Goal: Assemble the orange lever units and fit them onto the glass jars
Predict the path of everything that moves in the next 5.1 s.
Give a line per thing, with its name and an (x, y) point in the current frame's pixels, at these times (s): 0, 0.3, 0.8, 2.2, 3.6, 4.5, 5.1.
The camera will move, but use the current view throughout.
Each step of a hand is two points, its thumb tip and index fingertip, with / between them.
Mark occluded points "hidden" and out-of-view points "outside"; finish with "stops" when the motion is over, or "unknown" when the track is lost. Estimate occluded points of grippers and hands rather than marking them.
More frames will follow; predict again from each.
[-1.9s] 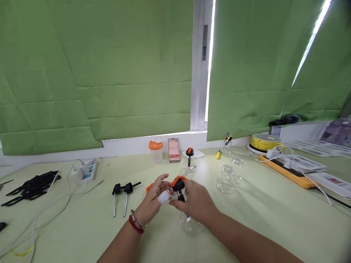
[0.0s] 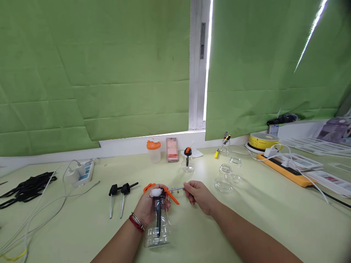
clear glass jar: (158, 227) (158, 227) (156, 223) (176, 195) (176, 193) (188, 173) (205, 170)
black pump head with orange lever and metal spout: (160, 192) (159, 192) (158, 191) (158, 191) (158, 192) (146, 186) (151, 189)
black plastic pump tube: (159, 224) (158, 224) (157, 221) (174, 193) (173, 194) (160, 177) (169, 184)
left hand: (164, 190)/(167, 189) (163, 189)/(167, 189) (162, 188)/(165, 188) (160, 181)/(160, 189) (160, 181)/(160, 190) (146, 176)/(150, 186) (153, 179)/(157, 187)
right hand: (183, 185)/(186, 190) (183, 185)/(183, 190) (183, 187)/(184, 187) (182, 188)/(181, 187) (181, 198)/(181, 177) (192, 181)/(193, 166) (201, 176)/(210, 167)

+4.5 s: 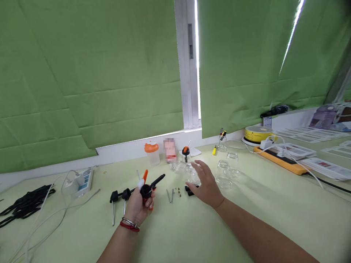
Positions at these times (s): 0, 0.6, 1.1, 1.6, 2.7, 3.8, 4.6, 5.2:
clear glass jar: (186, 172) (205, 168) stops
black pump head with orange lever and metal spout: (146, 190) (152, 193) (160, 195) (166, 193) (166, 203) stops
black plastic pump tube: (159, 180) (169, 185) (173, 194) (186, 193) (179, 198) stops
left hand: (145, 180)/(150, 189) (153, 182)/(157, 190) (161, 183)/(166, 190) (172, 200)/(167, 180) (179, 206)/(167, 207) stops
right hand: (191, 180)/(191, 165) (201, 175)/(209, 165) (181, 193)/(172, 187) (182, 194)/(186, 204) (180, 202)/(178, 197) stops

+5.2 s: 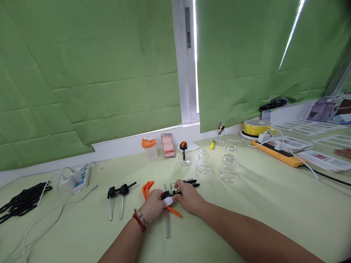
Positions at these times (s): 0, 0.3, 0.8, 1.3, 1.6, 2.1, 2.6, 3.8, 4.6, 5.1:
black pump head with orange lever and metal spout: (166, 196) (165, 196) (166, 196) (166, 195) (166, 196) (165, 196) (165, 196) (165, 196) (161, 195) (163, 212)
black plastic pump tube: (178, 193) (178, 193) (178, 192) (178, 193) (178, 192) (178, 192) (178, 192) (178, 192) (179, 191) (189, 188)
left hand: (177, 199)/(166, 202) (176, 199)/(166, 202) (176, 199)/(166, 203) (176, 198)/(166, 203) (176, 197)/(166, 202) (176, 198)/(165, 202) (176, 198)/(165, 202) (176, 198)/(165, 202) (166, 197)/(161, 200) (165, 222)/(161, 219)
right hand: (176, 196)/(177, 191) (175, 196)/(177, 192) (175, 196)/(177, 192) (175, 197)/(178, 192) (175, 196)/(177, 192) (175, 196)/(177, 191) (175, 197)/(177, 192) (175, 196)/(177, 192) (176, 194)/(178, 190) (191, 193)/(191, 189)

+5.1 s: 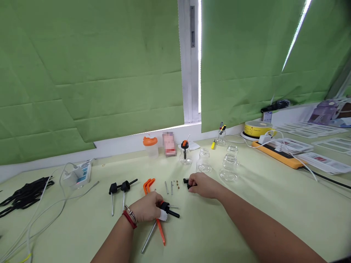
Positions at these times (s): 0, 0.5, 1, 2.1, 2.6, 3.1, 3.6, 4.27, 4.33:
black plastic pump tube: (189, 186) (193, 189) (194, 187) (199, 179) (198, 186) (200, 185) (198, 184) (203, 185) (203, 184)
left hand: (165, 219)/(161, 215) (165, 213)/(159, 207) (155, 198)/(158, 201) (153, 200)/(155, 203) (155, 199)/(156, 203) (156, 199)/(157, 203) stops
right hand: (191, 191)/(191, 187) (198, 192)/(195, 190) (198, 188)/(197, 188) (197, 182)/(200, 183) (198, 184)/(201, 185) (201, 184)/(203, 183) (200, 185)/(200, 185) (204, 185)/(205, 185) (204, 186)/(205, 185)

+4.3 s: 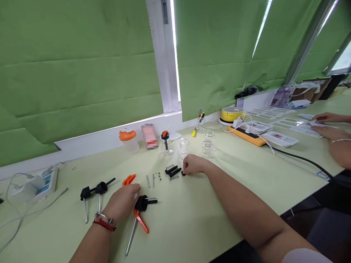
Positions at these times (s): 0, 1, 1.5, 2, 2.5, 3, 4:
black plastic pump tube: (184, 173) (164, 178) (159, 180) (162, 176) (172, 166) (181, 172) (185, 170)
left hand: (136, 194)/(137, 199) (154, 170)/(157, 171) (157, 174)/(163, 165) (153, 173)/(164, 165) (151, 174)/(164, 168) (157, 174)/(163, 172) (161, 175)/(167, 173)
right hand: (185, 174)/(186, 174) (159, 182)/(159, 181) (150, 181)/(156, 184) (158, 166)/(163, 175) (171, 154)/(173, 162) (179, 166)/(183, 170) (183, 159)/(186, 166)

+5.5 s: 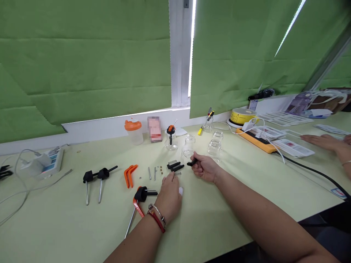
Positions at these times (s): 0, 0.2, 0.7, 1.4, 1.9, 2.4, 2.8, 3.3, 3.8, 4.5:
black plastic pump tube: (192, 162) (188, 165) (186, 169) (186, 168) (188, 166) (187, 166) (186, 169) hidden hidden hidden
left hand: (184, 191)/(184, 184) (184, 194)/(185, 189) (183, 194)/(182, 182) (191, 200)/(182, 182) (191, 200)/(183, 182) (192, 200)/(183, 181) (190, 199)/(181, 180) (189, 198)/(179, 180) (187, 198)/(177, 180) (176, 187)/(180, 193)
right hand: (193, 152)/(194, 160) (189, 158)/(192, 162) (188, 166)/(191, 167) (185, 165)/(185, 166) (185, 164)/(185, 167) (184, 164)/(185, 167) (187, 165)/(191, 169) (181, 170)/(180, 172) (178, 172)/(178, 175) (182, 171)/(181, 174)

